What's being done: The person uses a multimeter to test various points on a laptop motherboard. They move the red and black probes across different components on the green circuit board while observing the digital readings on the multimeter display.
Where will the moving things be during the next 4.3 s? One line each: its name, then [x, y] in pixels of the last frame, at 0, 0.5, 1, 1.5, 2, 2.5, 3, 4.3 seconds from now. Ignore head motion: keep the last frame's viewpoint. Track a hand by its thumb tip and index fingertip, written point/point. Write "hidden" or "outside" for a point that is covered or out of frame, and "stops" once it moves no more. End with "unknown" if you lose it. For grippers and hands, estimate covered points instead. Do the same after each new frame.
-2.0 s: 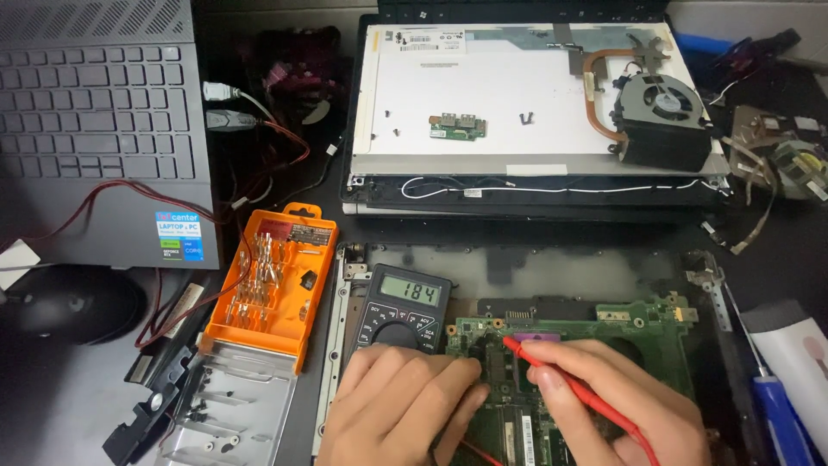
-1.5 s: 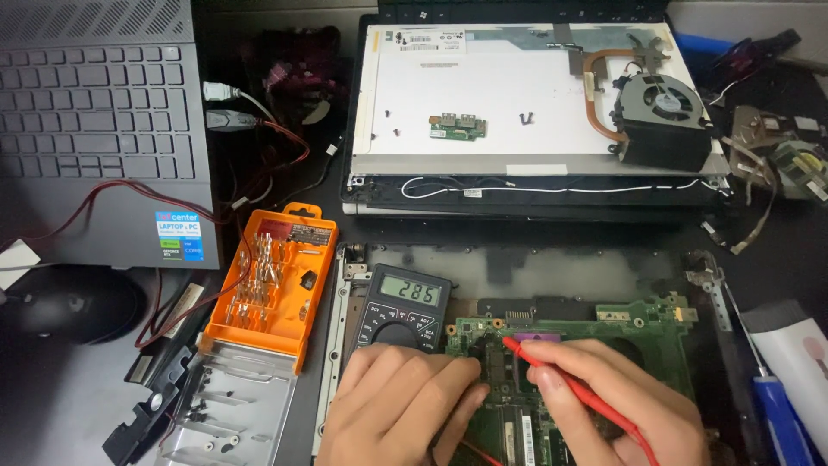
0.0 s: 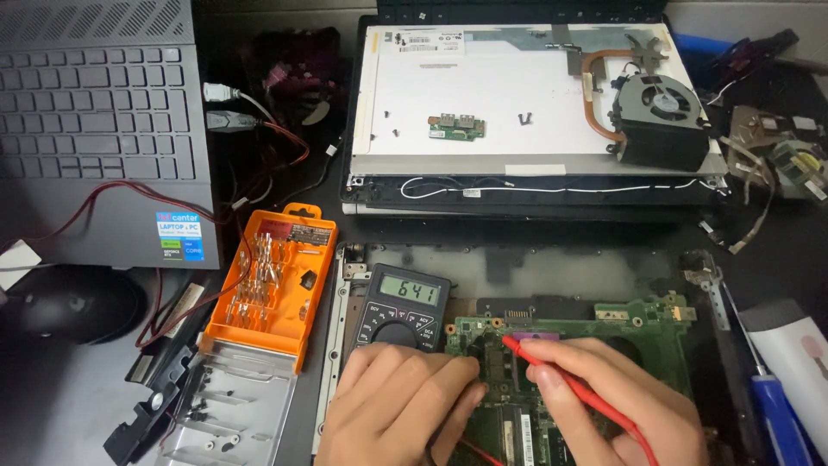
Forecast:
red multimeter probe: [569, 381] [568, 380] [568, 379] [568, 379] [567, 379] [575, 380] [609, 398] [625, 452]
black multimeter probe: [463, 392] [462, 392] [462, 391] [462, 392] [461, 391] [461, 389] [434, 372] hidden
left hand: [478, 375]/[476, 367] [477, 376]/[478, 369] [477, 375]/[478, 367] [478, 373]/[476, 365] [476, 375]/[478, 367] [475, 375]/[476, 367] [421, 401]/[443, 392] [505, 438]/outside
right hand: [546, 367]/[519, 355] [544, 364]/[517, 356] [544, 365]/[518, 354] [545, 365]/[518, 354] [541, 364]/[516, 353] [555, 362]/[527, 353] [594, 396]/[566, 379] [627, 452]/[600, 428]

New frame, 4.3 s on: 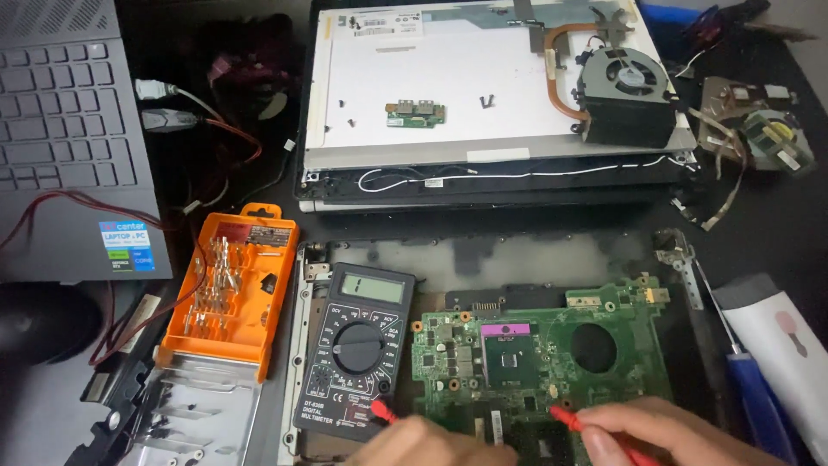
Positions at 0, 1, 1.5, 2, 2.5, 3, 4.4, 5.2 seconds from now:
red multimeter probe: [611, 443] [599, 447] [606, 437] [607, 435] [610, 436] [614, 436] [625, 445] [636, 446]
left hand: [478, 440]/outside [516, 449]/[523, 447] [459, 447]/[447, 454] [515, 448]/[521, 461] [517, 438]/[526, 440] [519, 435]/[526, 443] [509, 441]/[522, 450] [498, 445]/[517, 447]
right hand: [612, 442]/[586, 418] [577, 434]/[564, 420] [589, 437]/[573, 419] [585, 442]/[571, 421] [587, 436]/[575, 417] [554, 449]/[542, 419] [590, 419]/[568, 410] [591, 414]/[577, 416]

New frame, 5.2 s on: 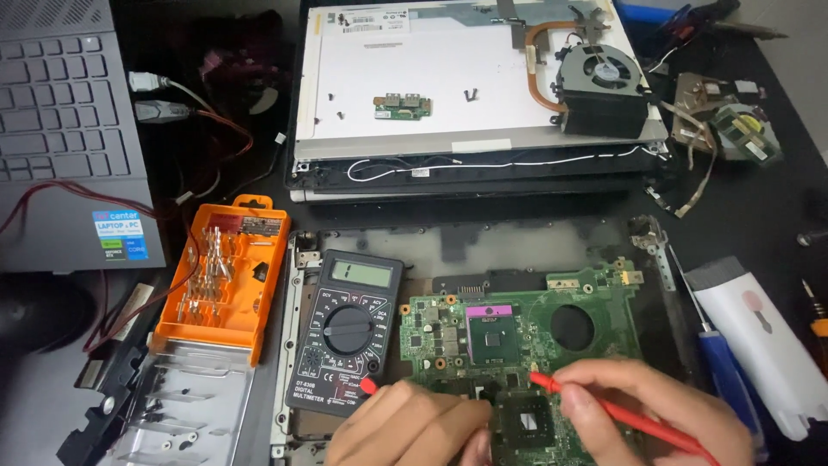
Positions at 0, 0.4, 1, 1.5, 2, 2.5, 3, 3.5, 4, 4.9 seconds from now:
red multimeter probe: [605, 408] [594, 399] [580, 395] [580, 391] [579, 391] [580, 391] [581, 392] [630, 383] [637, 374] [616, 395]
black multimeter probe: [484, 399] [470, 379] [464, 371] [467, 371] [468, 372] [468, 373] [468, 374] [474, 381] [496, 396] [511, 400]
left hand: [474, 406]/[494, 409] [464, 397]/[480, 392] [471, 389]/[476, 388] [475, 394]/[477, 389] [473, 394]/[476, 390] [476, 394]/[479, 391] [473, 391]/[478, 394] [464, 403]/[481, 399] [484, 410]/[503, 417] [505, 415]/[517, 417]
right hand: [565, 381]/[553, 384] [554, 383]/[550, 374] [551, 383]/[532, 370] [554, 380]/[535, 365] [551, 377]/[533, 366] [551, 381]/[532, 366] [553, 381]/[536, 369] [584, 375]/[583, 375] [593, 364]/[584, 365] [570, 368]/[565, 383]

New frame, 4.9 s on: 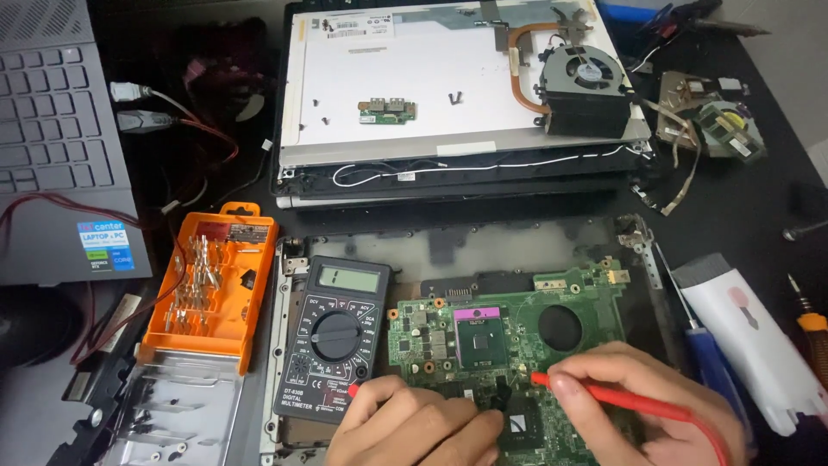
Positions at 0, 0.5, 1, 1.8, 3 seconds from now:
red multimeter probe: [603, 393] [610, 380] stops
left hand: [492, 417]/[504, 418] [495, 413]/[502, 407] [498, 413]/[506, 401] stops
right hand: [557, 368]/[552, 382] [567, 357]/[556, 367] stops

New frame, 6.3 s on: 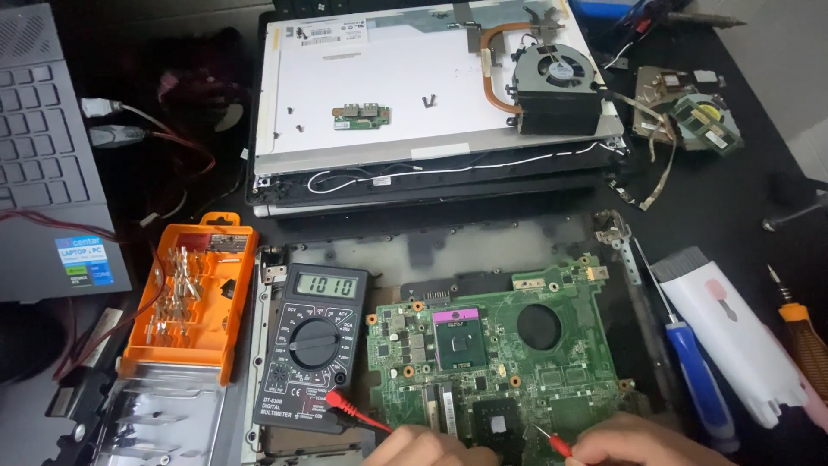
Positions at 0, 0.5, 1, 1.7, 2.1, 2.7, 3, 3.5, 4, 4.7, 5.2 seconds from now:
red multimeter probe: [569, 453] [568, 447] [578, 445] [609, 450] [599, 415] [616, 422] [622, 408] [637, 401] [630, 404] [623, 415] [622, 408]
black multimeter probe: hidden hidden hidden hidden outside outside outside outside [450, 443] [472, 446] [465, 440]
right hand: outside outside/[566, 458] outside/[571, 465] [559, 417]/[562, 438] [560, 403]/[562, 412] [581, 401]/[572, 408] [596, 385]/[569, 385] [599, 351]/[587, 398] [589, 357]/[585, 406] [579, 370]/[592, 432] [575, 362]/[575, 409]

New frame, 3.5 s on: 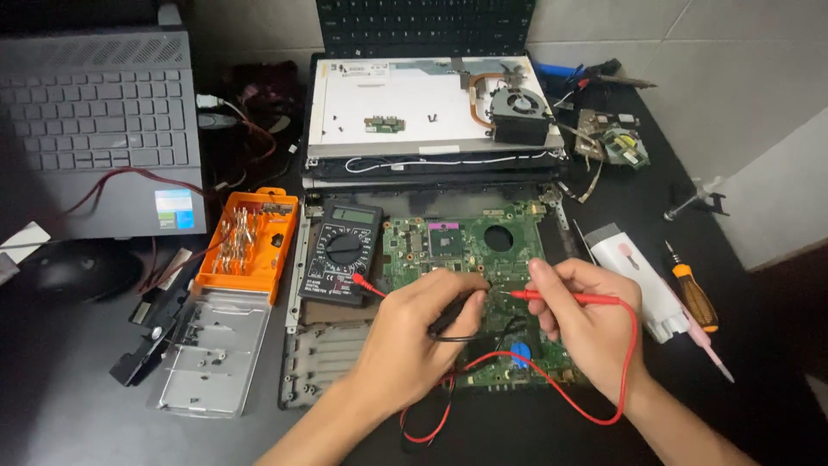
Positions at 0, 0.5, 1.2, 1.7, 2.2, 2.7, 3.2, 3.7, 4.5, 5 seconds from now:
left hand: [477, 297]/[485, 294] [470, 293]/[472, 293] [471, 316]/[482, 302] [474, 310]/[481, 300] [475, 307]/[478, 300] [472, 306]/[478, 305] [473, 307]/[477, 307] [473, 307]/[475, 306] [472, 304]/[478, 303] [478, 310]/[483, 304]
right hand: [536, 264]/[531, 301] [529, 267]/[529, 306] [522, 273]/[533, 319] [521, 272]/[524, 311] [521, 272]/[523, 316] [523, 272]/[524, 311] [521, 274]/[524, 310] [520, 274]/[524, 310] [532, 266]/[534, 309] [526, 270]/[527, 307]

